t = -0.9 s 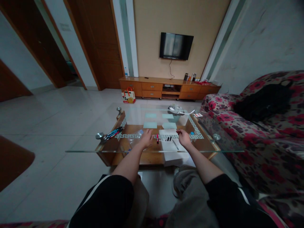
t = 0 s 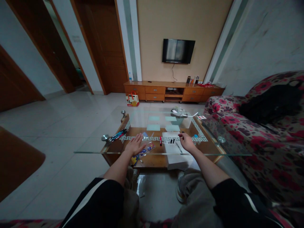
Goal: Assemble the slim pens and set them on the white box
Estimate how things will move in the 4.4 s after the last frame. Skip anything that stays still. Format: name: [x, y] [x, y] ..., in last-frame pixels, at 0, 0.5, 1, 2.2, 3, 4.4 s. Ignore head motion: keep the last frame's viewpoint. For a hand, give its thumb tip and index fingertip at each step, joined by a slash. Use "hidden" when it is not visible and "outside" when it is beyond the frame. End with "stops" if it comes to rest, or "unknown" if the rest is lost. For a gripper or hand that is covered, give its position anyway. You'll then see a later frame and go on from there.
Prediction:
red slim pen: [161, 141] [161, 141] [161, 141] [156, 137] [151, 131] [159, 135]
black pen cap: [171, 141] [171, 141] [171, 141] [171, 141] [172, 142] [168, 146]
left hand: [145, 145]/[143, 136] [145, 145]/[144, 135] [155, 143]/[157, 135] [157, 142]/[160, 135] [152, 136]/[153, 125] [161, 136]/[163, 133]
right hand: [181, 138]/[179, 136] [178, 137]/[176, 135] [176, 139]/[174, 135] [176, 144]/[174, 136] [176, 142]/[171, 140] [175, 133]/[174, 134]

